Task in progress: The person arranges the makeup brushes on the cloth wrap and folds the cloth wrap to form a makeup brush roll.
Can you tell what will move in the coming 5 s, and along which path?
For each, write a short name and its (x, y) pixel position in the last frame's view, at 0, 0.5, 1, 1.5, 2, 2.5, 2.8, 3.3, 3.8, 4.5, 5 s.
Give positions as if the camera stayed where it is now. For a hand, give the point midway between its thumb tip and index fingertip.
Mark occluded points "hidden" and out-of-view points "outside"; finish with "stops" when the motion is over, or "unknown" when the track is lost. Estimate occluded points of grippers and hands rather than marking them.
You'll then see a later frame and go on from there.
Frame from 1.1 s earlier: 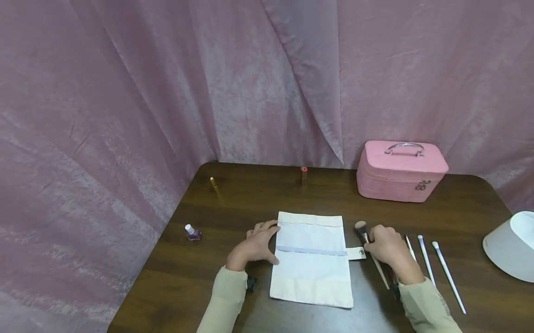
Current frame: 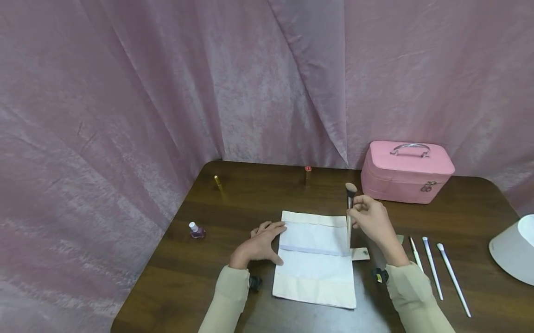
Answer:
large cream-handled makeup brush: (350, 218) (331, 206) (313, 207) (300, 212) (294, 217) (291, 229) (289, 233) (288, 241) (288, 246) (287, 251) (287, 250)
right hand: (346, 206) (330, 200) (313, 198) (301, 202) (295, 210) (291, 217) (289, 220) (289, 228) (290, 236) (290, 239) (289, 240)

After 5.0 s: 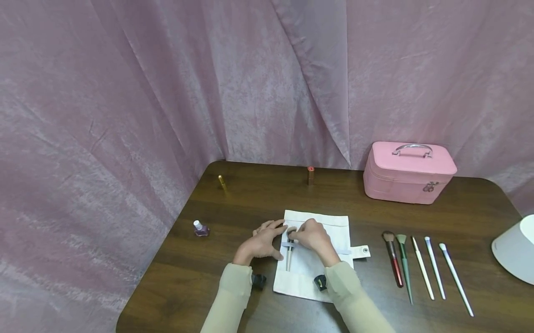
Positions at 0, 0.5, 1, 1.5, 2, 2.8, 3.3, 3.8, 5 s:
red-handled makeup brush: (394, 260) (394, 260) (394, 260) (394, 260) (394, 260) (397, 264) (389, 254) (376, 234) (353, 206)
right hand: (292, 238) (303, 227) (330, 216) (362, 222) (385, 235) (392, 248) (385, 245) (372, 227) (351, 202)

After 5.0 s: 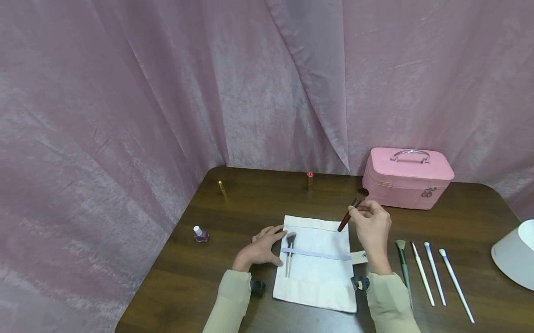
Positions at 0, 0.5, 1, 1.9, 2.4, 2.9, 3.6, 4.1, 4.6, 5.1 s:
red-handled makeup brush: (352, 211) (337, 213) (321, 218) (311, 228) (306, 239) (306, 244) (303, 252) (303, 256) stops
right hand: (350, 206) (336, 208) (319, 214) (308, 223) (305, 232) (305, 238) (304, 243) (305, 245) stops

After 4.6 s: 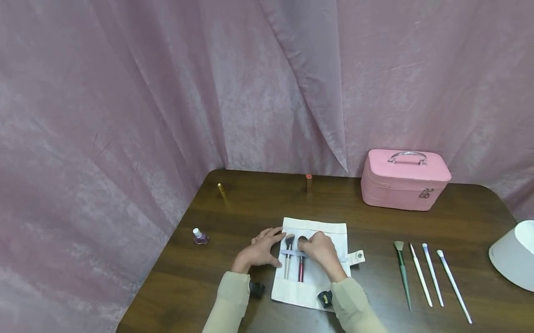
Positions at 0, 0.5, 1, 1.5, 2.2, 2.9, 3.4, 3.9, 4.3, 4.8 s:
green makeup brush: hidden hidden hidden hidden hidden hidden hidden (398, 264) (396, 259) (396, 251)
right hand: (302, 249) (303, 249) (303, 249) (301, 251) (316, 233) (368, 234) (389, 247) (399, 262) (395, 258) (388, 234)

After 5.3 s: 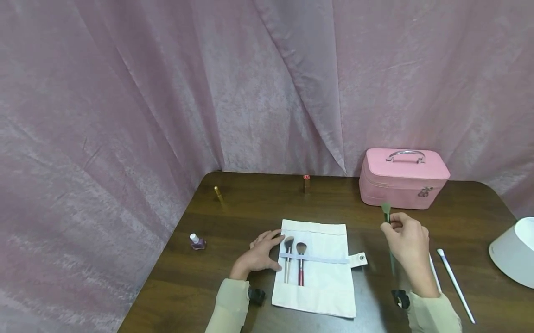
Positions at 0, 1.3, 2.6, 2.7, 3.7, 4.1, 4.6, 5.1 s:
green makeup brush: (390, 237) (345, 213) (319, 227) (319, 229) (317, 245) (317, 249) (316, 256) (316, 260)
right hand: (384, 221) (342, 201) (318, 216) (318, 218) (314, 229) (313, 233) (314, 239) (315, 247)

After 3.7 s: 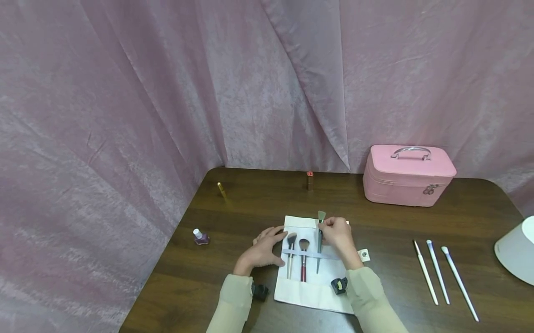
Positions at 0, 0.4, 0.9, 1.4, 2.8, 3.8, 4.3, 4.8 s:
green makeup brush: (320, 241) (319, 246) (319, 253) (319, 256) stops
right hand: (317, 226) (316, 230) (317, 236) (318, 244) (321, 239) (362, 221) (393, 232) (413, 243)

